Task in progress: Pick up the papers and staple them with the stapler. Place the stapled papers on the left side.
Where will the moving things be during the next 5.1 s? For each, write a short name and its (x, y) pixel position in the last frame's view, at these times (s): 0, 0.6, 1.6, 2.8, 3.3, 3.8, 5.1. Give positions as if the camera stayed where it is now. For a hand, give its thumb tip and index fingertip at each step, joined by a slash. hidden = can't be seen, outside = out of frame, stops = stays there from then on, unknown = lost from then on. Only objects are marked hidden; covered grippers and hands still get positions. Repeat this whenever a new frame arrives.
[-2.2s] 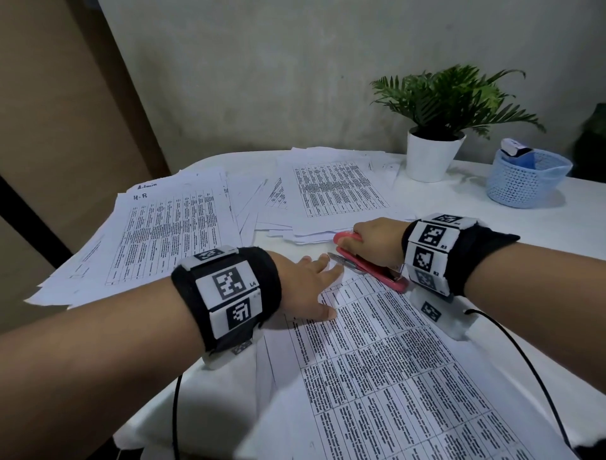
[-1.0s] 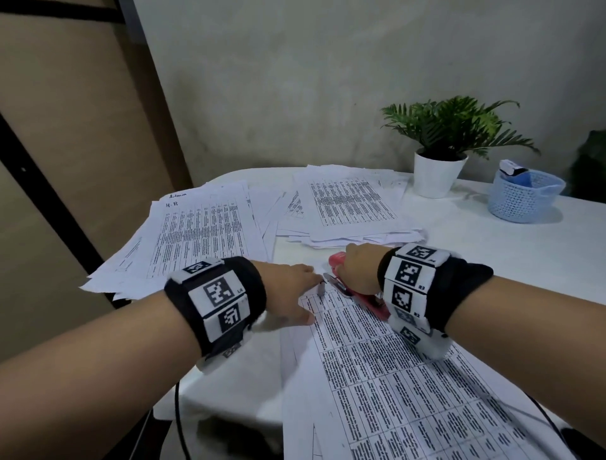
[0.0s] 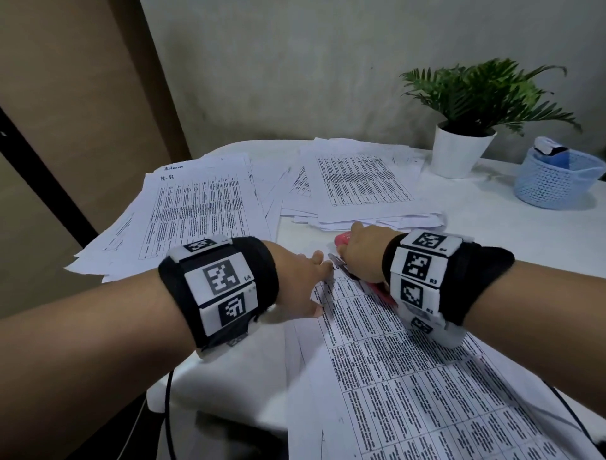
red stapler: (365, 275) (351, 255) (389, 262) (430, 288) (445, 254) (435, 267) (418, 263)
set of printed papers marked Admin: (407, 365) (405, 361) (406, 354) (434, 385) (250, 175) (184, 185) (198, 194)
left hand: (316, 309)/(329, 267) (318, 309)/(328, 267) (322, 281)/(317, 246) (347, 351)/(326, 329) (169, 175)/(167, 165) (118, 194)/(112, 194) (344, 204)/(308, 195)
right hand: (350, 259)/(347, 245) (339, 248)/(345, 233) (359, 238)/(377, 235) (404, 257)/(414, 253) (415, 222)/(433, 225) (409, 241)/(425, 236) (396, 241)/(410, 237)

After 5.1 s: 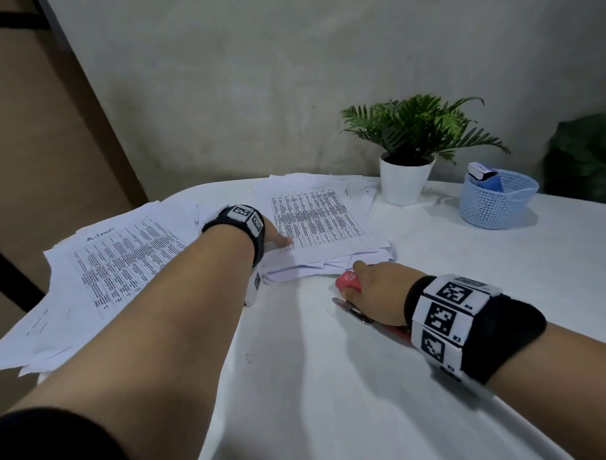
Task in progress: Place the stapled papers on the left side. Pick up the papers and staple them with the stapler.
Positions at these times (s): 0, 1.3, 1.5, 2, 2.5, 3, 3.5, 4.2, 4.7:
red stapler: (367, 305) (367, 301) (364, 298) (398, 275) (392, 310) (394, 313) (367, 314) (351, 295) (352, 301)
set of papers with printed tables: (312, 218) (322, 218) (322, 218) (307, 245) (373, 405) (386, 421) (383, 417) stops
left hand: (294, 247)/(259, 239) (263, 220)/(253, 209) (258, 209)/(258, 205) (241, 229)/(259, 218) (292, 333)/(280, 333) (302, 378)/(299, 324) (322, 362)/(323, 295) (320, 366)/(322, 298) (319, 369)/(322, 302)
right hand: (341, 286)/(359, 277) (342, 284)/(358, 273) (341, 285)/(357, 270) (364, 245)/(385, 250) (359, 287)/(379, 274) (365, 293)/(382, 269) (337, 286)/(350, 273) (336, 289)/(340, 272) (327, 283)/(337, 269)

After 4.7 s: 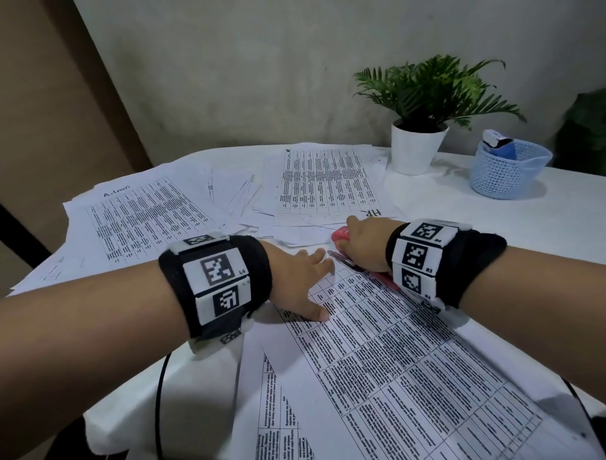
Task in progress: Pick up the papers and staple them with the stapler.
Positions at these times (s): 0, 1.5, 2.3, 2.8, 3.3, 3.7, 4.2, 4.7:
red stapler: (361, 260) (362, 251) (365, 253) (335, 281) (329, 268) (331, 279) (318, 261) (329, 273)
set of papers with printed tables: (388, 360) (385, 351) (387, 358) (367, 366) (366, 360) (368, 363) stops
left hand: (329, 318)/(332, 260) (328, 315)/(337, 257) (275, 306)/(275, 271) (284, 317)/(283, 268) (281, 320)/(295, 264) (281, 322)/(296, 283) (281, 323)/(297, 274) (280, 323)/(297, 272)
right hand: (337, 241)/(347, 230) (328, 225)/(351, 236) (334, 238)/(351, 231) (313, 258)/(324, 249) (307, 258)/(320, 246) (305, 257)/(317, 242) (300, 252)/(313, 240) (302, 246)/(312, 240)

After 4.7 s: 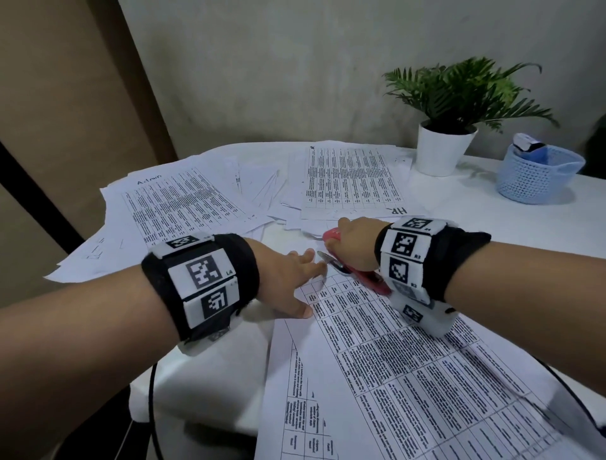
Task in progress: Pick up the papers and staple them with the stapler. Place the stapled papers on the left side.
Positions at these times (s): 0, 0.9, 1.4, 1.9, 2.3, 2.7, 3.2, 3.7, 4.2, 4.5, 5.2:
red stapler: (356, 267) (361, 256) (398, 262) (407, 271) (420, 254) (418, 259) (409, 268) (402, 270) (401, 269) (398, 267) (436, 223)
set of papers with printed tables: (398, 356) (395, 352) (405, 344) (401, 362) (346, 321) (204, 165) (207, 198) stops
set of printed papers marked HR: (350, 178) (350, 178) (350, 178) (350, 178) (350, 178) (350, 178) (350, 178) (356, 176) (350, 168) (348, 166) (338, 230)
left hand: (310, 310)/(326, 263) (308, 311)/(332, 264) (290, 248)/(270, 244) (332, 291)/(286, 310) (261, 265)/(269, 266) (105, 157)/(96, 156) (223, 152)/(214, 149) (329, 196)/(301, 190) (301, 160)/(306, 140) (300, 156)/(307, 138) (280, 199)/(294, 198)
right hand: (331, 239)/(340, 234) (326, 231)/(345, 236) (365, 239)/(383, 235) (383, 241)/(393, 241) (394, 227)/(411, 225) (387, 231)/(404, 230) (380, 244)/(397, 240) (377, 246)/(388, 240) (377, 244)/(388, 236) (377, 244)/(388, 237) (406, 183)/(421, 198)

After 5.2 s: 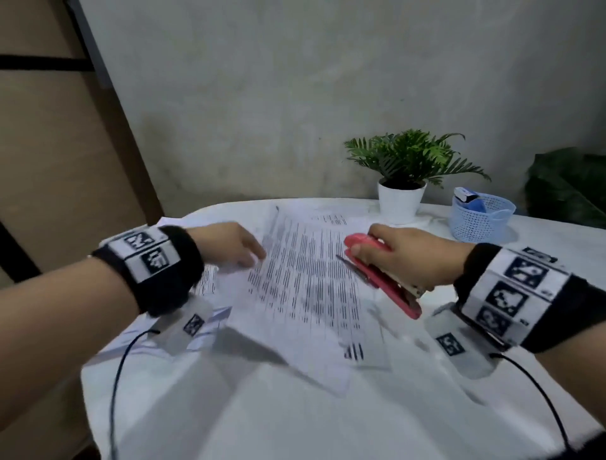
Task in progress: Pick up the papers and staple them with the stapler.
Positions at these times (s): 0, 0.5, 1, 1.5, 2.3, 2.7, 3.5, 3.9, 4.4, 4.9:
red stapler: (381, 275) (366, 298) (361, 297) (352, 314) (335, 311) (327, 292) (334, 297) (335, 295) (332, 305) (307, 320)
set of printed papers marked HR: (303, 285) (335, 394) (360, 409) (360, 401) (350, 397) (343, 378) (340, 379) (339, 379) (346, 391) (346, 409)
left hand: (251, 259)/(265, 257) (275, 340)/(271, 335) (318, 363)/(321, 317) (295, 354)/(289, 297) (298, 356)/(305, 298) (292, 364)/(306, 299) (292, 366)/(314, 305) (293, 366)/(315, 305) (260, 349)/(272, 311) (264, 357)/(273, 317)
right hand: (350, 243)/(368, 253) (335, 275)/(352, 278) (334, 277)/(347, 272) (328, 295)/(340, 284) (318, 295)/(322, 289) (308, 286)/(316, 275) (305, 275)/(322, 274) (306, 270)/(328, 284) (305, 291)/(319, 282) (283, 300)/(294, 289)

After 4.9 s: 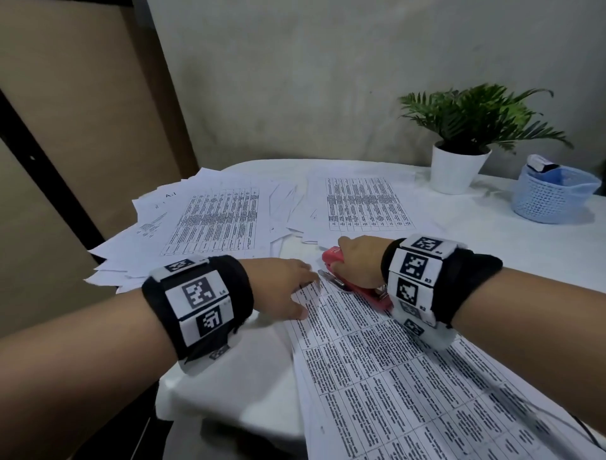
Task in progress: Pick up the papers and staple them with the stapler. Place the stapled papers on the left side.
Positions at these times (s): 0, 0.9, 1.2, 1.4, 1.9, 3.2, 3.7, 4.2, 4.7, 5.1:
red stapler: (354, 281) (344, 275) (342, 275) (347, 271) (350, 269) (431, 259) (423, 278) (414, 285) (407, 282) (405, 281)
set of printed papers marked HR: (407, 370) (407, 368) (407, 371) (408, 370) (406, 368) (302, 231) (193, 183) (207, 199) stops
left hand: (311, 311)/(319, 275) (307, 314)/(316, 282) (306, 314)/(313, 284) (307, 312)/(315, 276) (309, 311)/(321, 272) (235, 213)/(224, 185) (113, 170)/(110, 177) (298, 186)/(282, 187) (334, 208)/(312, 192) (322, 180)/(317, 170)
right hand: (332, 258)/(341, 249) (327, 257)/(333, 248) (328, 257)/(332, 249) (321, 243)/(336, 247) (324, 239)/(343, 254) (409, 226)/(423, 229) (397, 244)/(413, 249) (385, 261)/(400, 259) (381, 261)/(394, 259) (381, 258)/(391, 252)

